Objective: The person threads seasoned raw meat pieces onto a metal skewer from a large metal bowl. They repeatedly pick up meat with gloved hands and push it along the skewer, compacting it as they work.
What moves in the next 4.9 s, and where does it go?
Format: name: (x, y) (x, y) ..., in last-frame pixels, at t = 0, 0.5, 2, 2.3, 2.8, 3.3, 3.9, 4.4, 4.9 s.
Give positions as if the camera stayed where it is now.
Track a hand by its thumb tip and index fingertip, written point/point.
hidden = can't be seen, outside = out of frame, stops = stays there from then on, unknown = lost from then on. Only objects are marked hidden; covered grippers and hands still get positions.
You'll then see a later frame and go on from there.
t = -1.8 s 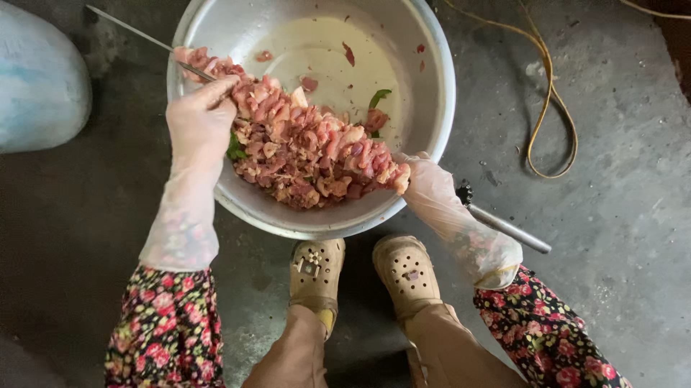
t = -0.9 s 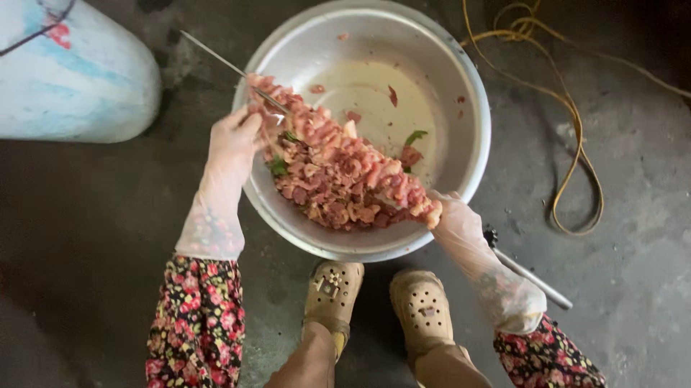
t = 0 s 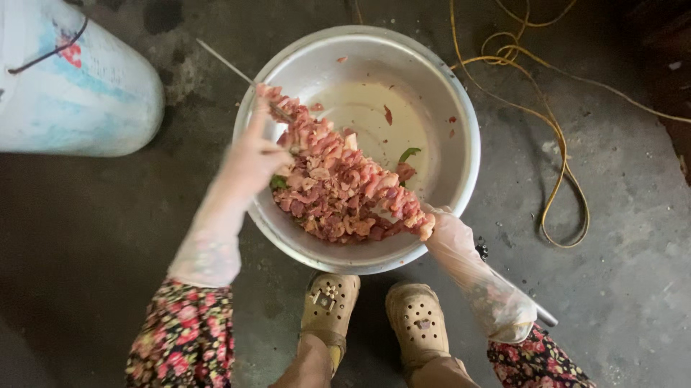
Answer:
raw meat piece: hidden hidden (288, 167) (252, 114) (258, 96) (257, 98) (254, 95) (264, 102) hidden
left hand: (287, 157)/(255, 95) (290, 132)/(294, 97) (282, 169)/(286, 161) (247, 115)/(247, 107) (255, 102)/(252, 82) (248, 96)/(255, 94) (252, 93)/(254, 83) (260, 100)/(270, 87) (283, 105)/(291, 99)

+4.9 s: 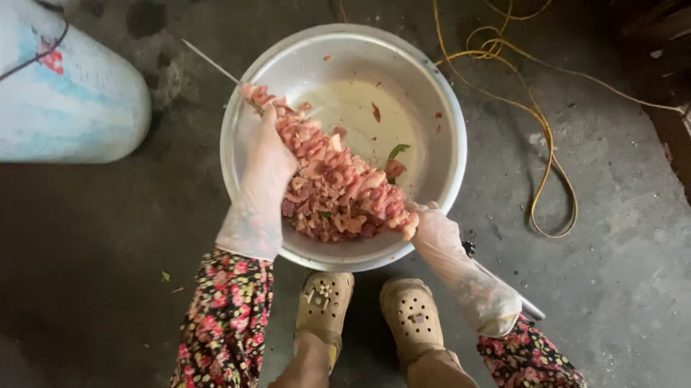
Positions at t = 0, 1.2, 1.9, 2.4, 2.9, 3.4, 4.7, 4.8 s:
raw meat piece: hidden (324, 205) (248, 123) (246, 94) (254, 100) hidden hidden hidden
raw meat piece: hidden hidden hidden hidden hidden hidden (260, 143) (247, 123)
left hand: (273, 107)/(281, 101) (322, 202)/(328, 198) (237, 111)/(245, 112) (240, 95)/(246, 87) (235, 91)/(252, 93) (263, 107)/(273, 103) (265, 147)/(265, 135) (255, 126)/(256, 116)

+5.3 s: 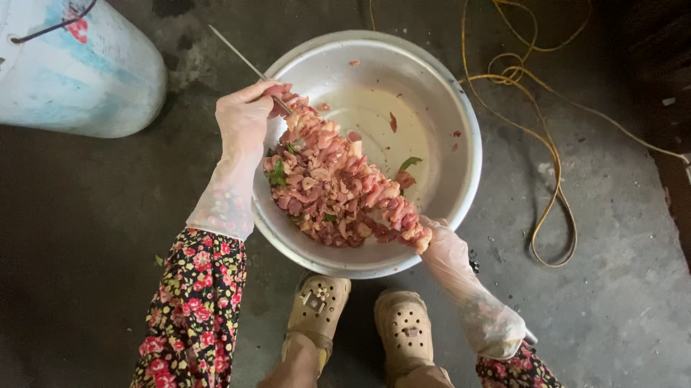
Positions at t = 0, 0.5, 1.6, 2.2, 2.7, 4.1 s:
raw meat piece: (276, 96) (289, 114) hidden hidden hidden hidden
raw meat piece: hidden hidden (263, 92) (289, 105) hidden hidden
left hand: (273, 98)/(282, 83) (289, 129)/(292, 109) (263, 95)/(269, 85) (283, 113)/(286, 99) (299, 185)/(299, 187) (269, 71)/(282, 68)

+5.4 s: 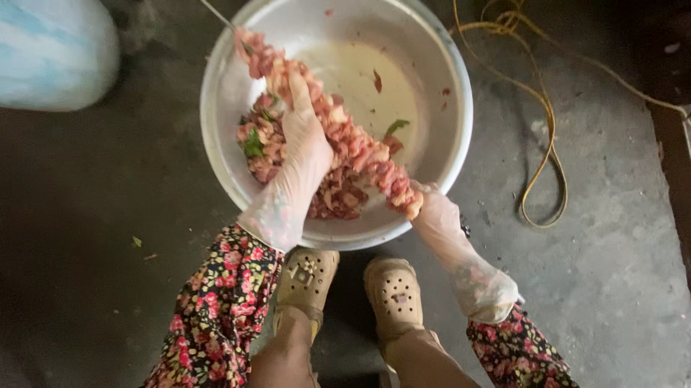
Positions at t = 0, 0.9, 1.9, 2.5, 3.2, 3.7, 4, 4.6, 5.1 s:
pile of raw meat pieces: (313, 179) (314, 186) (328, 182) stops
raw meat piece: hidden hidden hidden (281, 127) (283, 160) (259, 132) (258, 124) (250, 89) (241, 54)
left hand: (292, 78)/(310, 77) (329, 227)/(327, 213) (296, 167)/(297, 160) (283, 133)/(287, 119) (286, 161)/(283, 156) (261, 131)/(264, 124) (257, 124)/(263, 113) (261, 154)/(260, 152) (229, 58)/(233, 43)

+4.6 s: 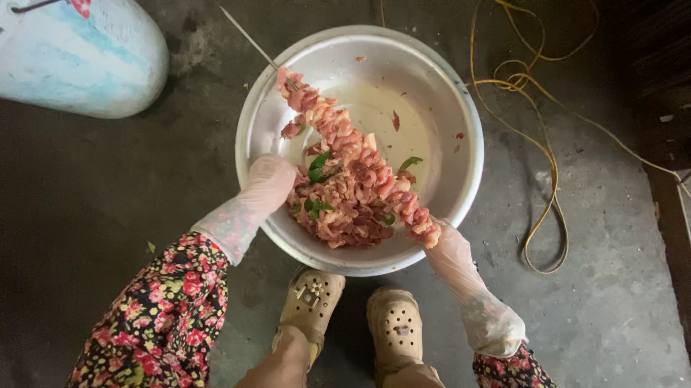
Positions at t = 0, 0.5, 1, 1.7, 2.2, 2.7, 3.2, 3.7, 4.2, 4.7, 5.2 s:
long metal skewer loaded with meat: (365, 164) (366, 165) (362, 162) (362, 164) (368, 169) (366, 167) (366, 178) (366, 169) (374, 156) (363, 175) (383, 156)
raw meat piece: (280, 116) (278, 86) (281, 72) (281, 75) (292, 83) hidden hidden hidden hidden hidden hidden
left hand: (276, 176)/(276, 174) (267, 88)/(273, 76) (278, 71)/(279, 58) (281, 69)/(283, 59) (297, 77)/(303, 67) (289, 76)/(310, 84) (276, 87)/(308, 89) (327, 122)/(340, 118) (350, 168)/(350, 165) (339, 154)/(347, 156) (336, 236)/(358, 224)
right hand: (422, 230)/(420, 215) (423, 230)/(422, 215) (425, 231)/(421, 216) (426, 232)/(422, 216) (427, 231)/(422, 217) (425, 234)/(422, 216) (426, 235)/(420, 219) (425, 236)/(422, 220) (429, 225)/(424, 225) (441, 218)/(438, 213) (463, 199)/(453, 208)

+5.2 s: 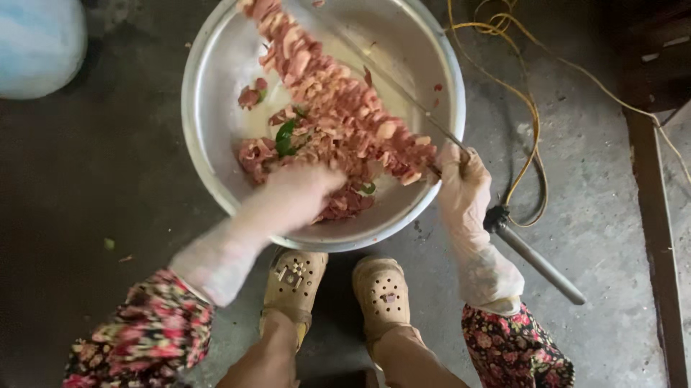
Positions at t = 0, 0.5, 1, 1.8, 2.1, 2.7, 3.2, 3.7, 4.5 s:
long metal skewer loaded with meat: (362, 110) (379, 109) (372, 112) (347, 132) (337, 122) (341, 125) (343, 130) stops
pile of raw meat pieces: (308, 167) (314, 172) (286, 154) (301, 162) stops
raw meat piece: hidden hidden hidden hidden hidden (248, 73) (235, 35) (255, 48) hidden
left hand: (317, 200)/(339, 186) (304, 154)/(296, 128) (333, 189)/(316, 176) (257, 165)/(259, 160) (261, 160)/(259, 155) (243, 67)/(246, 58) (228, 25)/(237, 23) (255, 50)/(264, 32) (240, 72)/(245, 71)
right hand: (449, 151)/(438, 162) (469, 158)/(453, 174) (461, 159)/(446, 174) (406, 183)/(410, 181) (401, 187)/(404, 183) (405, 188)/(408, 188) (406, 193)/(405, 188) (411, 192)/(410, 178) (408, 193)/(408, 179)

